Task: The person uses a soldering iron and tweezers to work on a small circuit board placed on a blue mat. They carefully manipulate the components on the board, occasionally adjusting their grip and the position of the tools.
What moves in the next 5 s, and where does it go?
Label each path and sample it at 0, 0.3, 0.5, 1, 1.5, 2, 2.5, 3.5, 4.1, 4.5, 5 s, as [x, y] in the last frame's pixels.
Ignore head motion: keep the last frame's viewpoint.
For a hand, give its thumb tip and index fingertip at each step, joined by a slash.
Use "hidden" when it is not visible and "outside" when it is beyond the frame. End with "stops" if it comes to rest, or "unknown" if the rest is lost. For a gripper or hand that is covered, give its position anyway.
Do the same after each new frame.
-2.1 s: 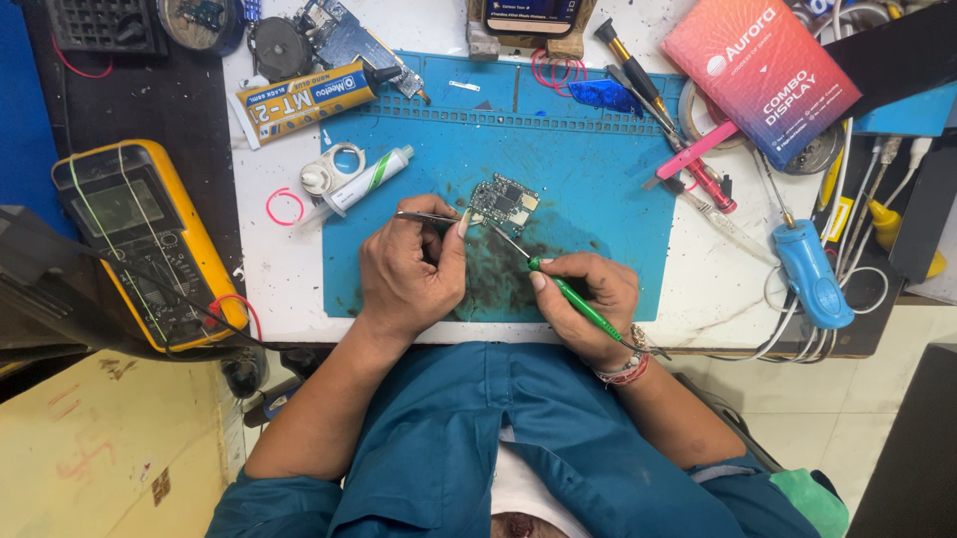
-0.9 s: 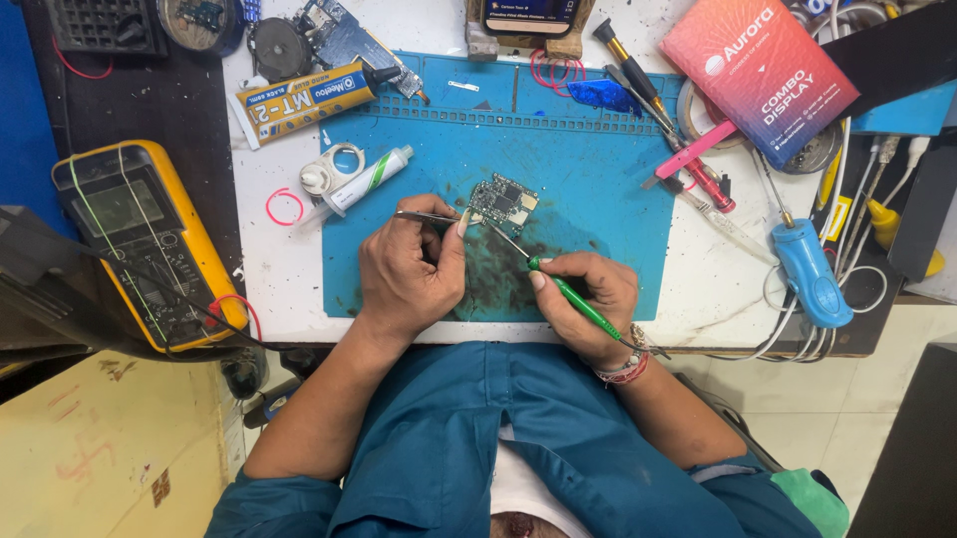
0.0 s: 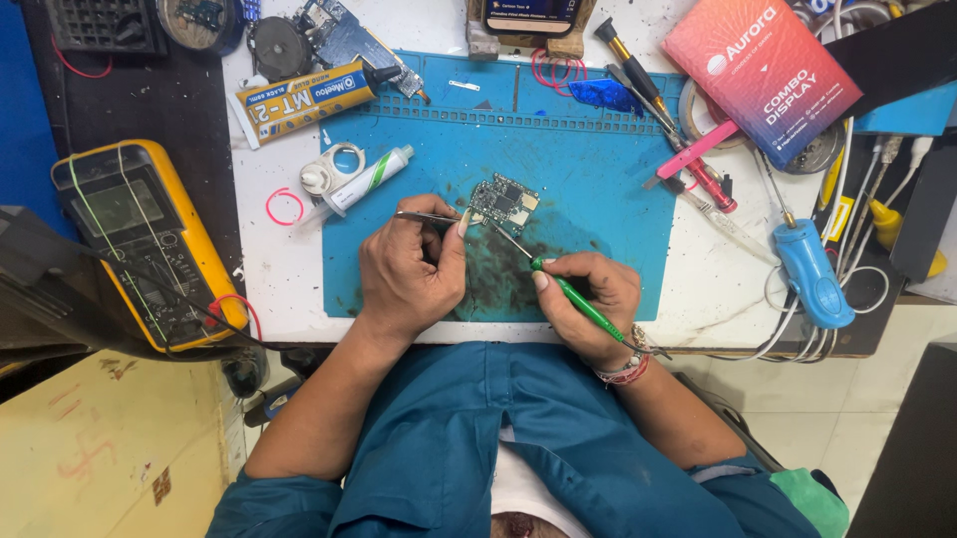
green soldering iron: [573, 294] [572, 297] [572, 297] [571, 297] [580, 303] [630, 342] outside outside outside stops
pink utility knife: [695, 151] [695, 151] [695, 151] [695, 151] [695, 151] [695, 151] [695, 151] [695, 151] [695, 151] [685, 153] [673, 156]
right hand: [543, 274]/[549, 268] [542, 275]/[548, 269] [541, 274]/[547, 269] [540, 275]/[548, 270] [549, 277]/[557, 270] [612, 312]/[616, 307] outside outside [802, 126]/[812, 114] [645, 118]/[661, 96] [645, 122]/[659, 95]

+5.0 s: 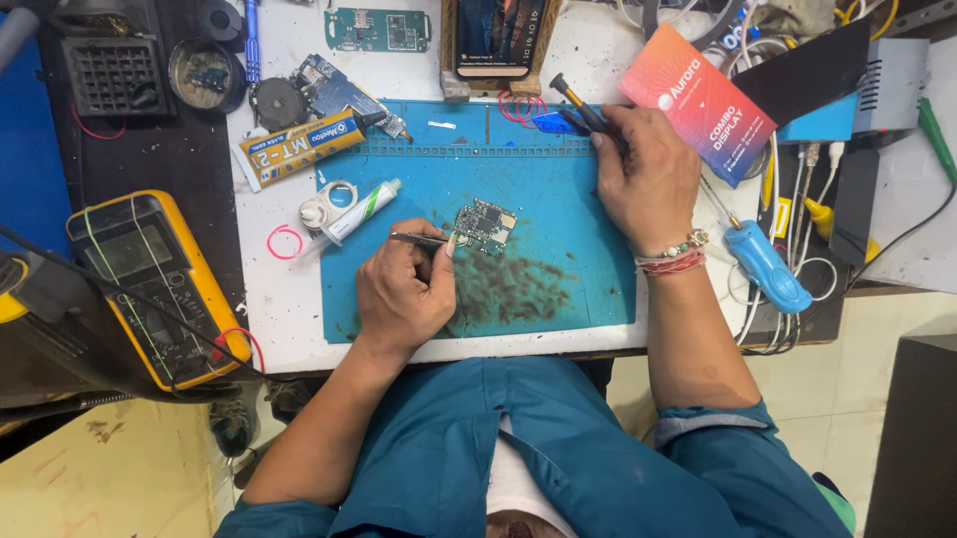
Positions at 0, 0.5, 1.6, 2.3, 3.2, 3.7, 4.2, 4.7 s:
metal tweezers: [422, 239] [419, 236] [429, 249] [389, 242] [393, 234] [404, 243] [407, 238] [412, 239]
pink utility knife: [628, 168] [617, 170] [480, 263] [509, 235] [558, 264] [547, 261] stops
left hand: [448, 243]/[435, 235] [446, 240]/[431, 233] [460, 255]/[456, 252] [433, 242]/[429, 241] [429, 232]/[418, 215] [440, 232]/[427, 226] stops
right hand: [600, 137]/[608, 113] [639, 162]/[638, 141] [476, 268]/[477, 247] [516, 240]/[514, 229] [515, 243]/[514, 217] [497, 240]/[494, 221] [493, 240]/[494, 226] [491, 241]/[490, 230]

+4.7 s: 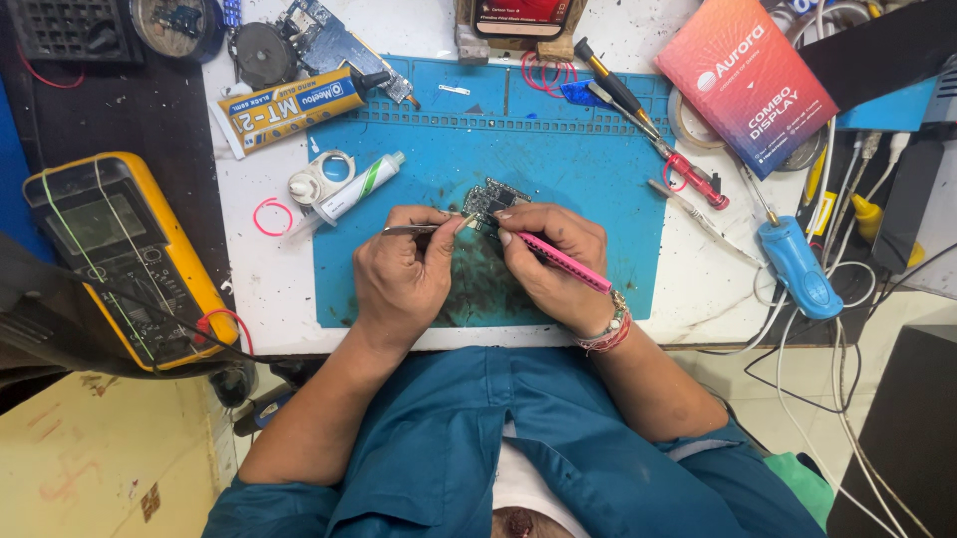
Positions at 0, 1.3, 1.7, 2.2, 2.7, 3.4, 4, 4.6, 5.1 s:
metal tweezers: [420, 229] [423, 228] [423, 228] [404, 226] [376, 228] [376, 235] [402, 254] [403, 263] [433, 261]
small circuit board: [493, 205] [493, 205] [493, 205] [493, 205] [486, 225] [478, 244] [484, 240] stops
pink utility knife: [561, 259] [556, 261] [557, 261] [574, 264] [527, 246] [604, 110] [533, 195] [558, 267] [546, 157]
left hand: [459, 220]/[442, 219] [463, 220]/[443, 219] [461, 220]/[443, 220] [450, 219]/[434, 215] [412, 221]/[400, 204] [405, 229]/[408, 222] [421, 247]/[411, 229] [446, 256]/[440, 242] [467, 254]/[462, 249]
right hand: [506, 234]/[506, 223] [505, 237]/[502, 224] [506, 238]/[502, 225] [517, 223]/[533, 186] [484, 255]/[504, 200] [546, 92]/[606, 11] [483, 213]/[504, 148] [520, 259]/[535, 216] [518, 161]/[525, 113]

